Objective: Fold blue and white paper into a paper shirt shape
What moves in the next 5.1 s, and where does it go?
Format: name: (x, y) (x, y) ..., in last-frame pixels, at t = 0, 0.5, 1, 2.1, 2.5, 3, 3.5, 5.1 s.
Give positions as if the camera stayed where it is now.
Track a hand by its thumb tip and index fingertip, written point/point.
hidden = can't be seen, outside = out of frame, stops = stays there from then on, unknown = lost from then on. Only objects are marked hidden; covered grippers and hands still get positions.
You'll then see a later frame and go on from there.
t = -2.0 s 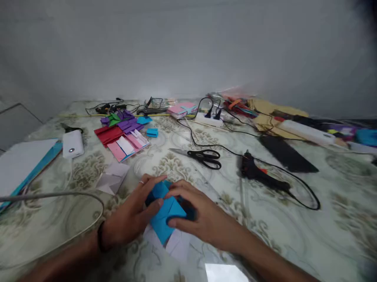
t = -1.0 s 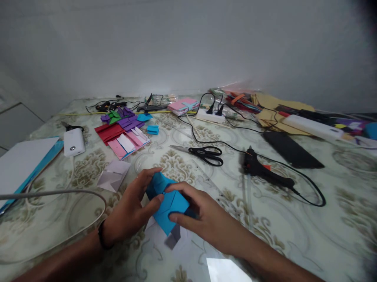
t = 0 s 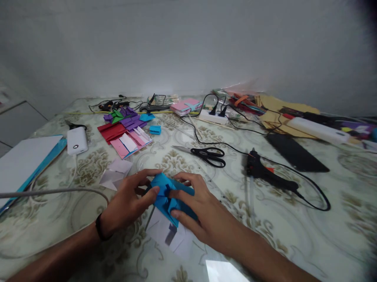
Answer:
folded blue paper piece: (166, 197) (166, 201) (164, 192) (169, 192) (168, 192) (159, 182) (148, 173) (148, 173)
joined white and blue folded paper: (176, 224) (176, 224) (176, 224) (176, 224) (176, 224) (176, 224) (173, 216) (173, 220)
black hot glue gun: (267, 172) (267, 172) (267, 172) (267, 172) (267, 172) (267, 172) (265, 171) (220, 197)
left hand: (160, 186)/(161, 173) (158, 183)/(160, 174) (151, 172)/(154, 165) (164, 196)/(162, 187) (164, 197)/(158, 177) (159, 183)/(152, 171) (176, 222)/(178, 195) (156, 239)/(183, 225)
right hand: (173, 211)/(168, 200) (174, 217)/(177, 211) (178, 208)/(183, 205) (180, 198)/(182, 169) (180, 195)/(183, 199) (190, 185)/(186, 188) (265, 174)/(265, 164) (196, 198)/(202, 200)

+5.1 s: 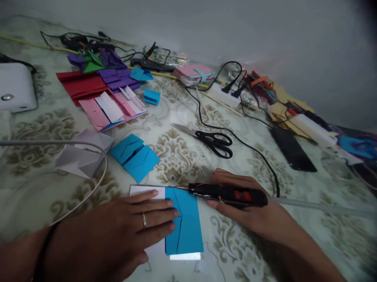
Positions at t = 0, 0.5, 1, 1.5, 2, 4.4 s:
black hot glue gun: (229, 195) (213, 196) (211, 197) (216, 196) (218, 193) hidden
left hand: (142, 248)/(182, 232) (144, 240)/(167, 236) (146, 232)/(162, 227) (145, 230)/(162, 223) (146, 222)/(161, 219) (143, 217)/(153, 219)
right hand: (202, 197)/(207, 198) (196, 206)/(199, 202) (193, 204)/(204, 205) (199, 203)/(219, 209) (202, 197)/(226, 207) unknown

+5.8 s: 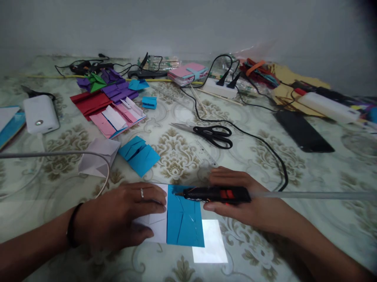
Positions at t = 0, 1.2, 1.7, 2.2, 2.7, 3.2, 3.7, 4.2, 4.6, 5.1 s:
joined white and blue folded paper: (167, 214) (165, 206) stops
black hot glue gun: (218, 194) (231, 208) (229, 214) (222, 203) (216, 196) (207, 192) (209, 198) (212, 213) (213, 219) (212, 219)
left hand: (153, 229)/(169, 216) (151, 221)/(166, 208) (150, 220)/(165, 208) (150, 219)/(166, 209) (150, 219)/(165, 210) (151, 219)/(164, 209) (150, 220)/(164, 209) stops
right hand: (200, 204)/(218, 207) (218, 232)/(233, 224) (220, 236)/(235, 224) (211, 220)/(214, 207) (199, 208)/(215, 206) (191, 202)/(203, 202) (194, 212)/(193, 203) (199, 240)/(189, 216) (201, 248)/(195, 225) (202, 250)/(199, 229)

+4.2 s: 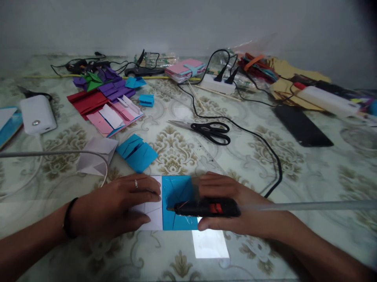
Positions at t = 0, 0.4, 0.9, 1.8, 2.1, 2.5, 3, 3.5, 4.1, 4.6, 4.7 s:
black hot glue gun: (208, 208) (209, 214) (208, 215) (220, 213) (229, 209) (229, 186) (227, 188) (221, 207) (216, 212) (224, 191) (229, 188)
right hand: (195, 235)/(186, 212) (197, 242)/(192, 221) (197, 244)/(196, 225) (209, 240)/(230, 225) (215, 232)/(233, 221) (210, 194)/(229, 196) (208, 197)/(227, 199) (202, 222)/(207, 215) (200, 231)/(204, 219) (204, 198)/(217, 199) (206, 196)/(221, 197)

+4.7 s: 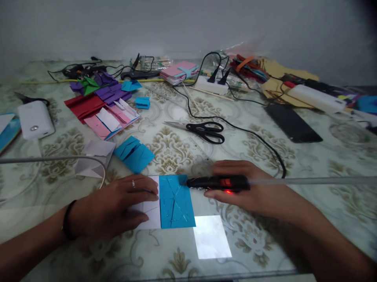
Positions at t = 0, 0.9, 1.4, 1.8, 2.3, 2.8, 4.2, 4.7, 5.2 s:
folded blue paper piece: (134, 154) (133, 156) (136, 156) (134, 158) (141, 175) (148, 201) (177, 190) (175, 196) (176, 198)
joined white and blue folded paper: (160, 202) (150, 221) (150, 221) (150, 221) (150, 221) (150, 221) (157, 202) stops
black hot glue gun: (219, 183) (242, 144) (247, 139) (251, 136) (249, 143) stops
left hand: (146, 215)/(161, 202) (131, 171)/(136, 158) (129, 162)/(131, 150) (117, 149)/(120, 151) (120, 158)/(122, 163) (127, 188)/(134, 191) (147, 205)/(147, 197) (148, 205)/(147, 197) (149, 206)/(156, 192)
right hand: (201, 193)/(216, 194) (229, 151)/(233, 151) unknown

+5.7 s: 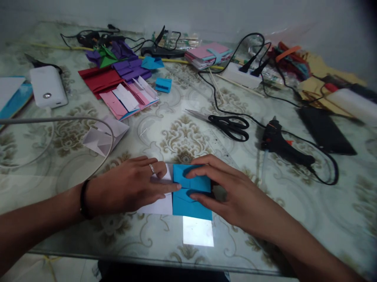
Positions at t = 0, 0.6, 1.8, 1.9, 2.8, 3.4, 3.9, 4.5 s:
folded blue paper piece: (192, 190) (192, 191) (190, 190) (191, 191) (192, 192) (193, 198) (203, 201) (206, 206)
joined white and blue folded paper: (173, 190) (172, 191) (175, 190) (175, 191) (182, 192) (188, 208) (216, 252) (237, 264)
left hand: (160, 189)/(179, 187) (159, 191)/(177, 186) (162, 190)/(176, 189) (162, 189)/(177, 189) (160, 188)/(179, 188) (171, 186)/(167, 180) (188, 186)/(174, 190) (200, 201)/(189, 206)
right hand: (193, 191)/(186, 181) (194, 193)/(186, 182) (192, 210)/(186, 186) (192, 210)/(186, 186) (197, 212)/(185, 186) (197, 217)/(181, 171) (206, 177)/(213, 190) (199, 192)/(223, 204)

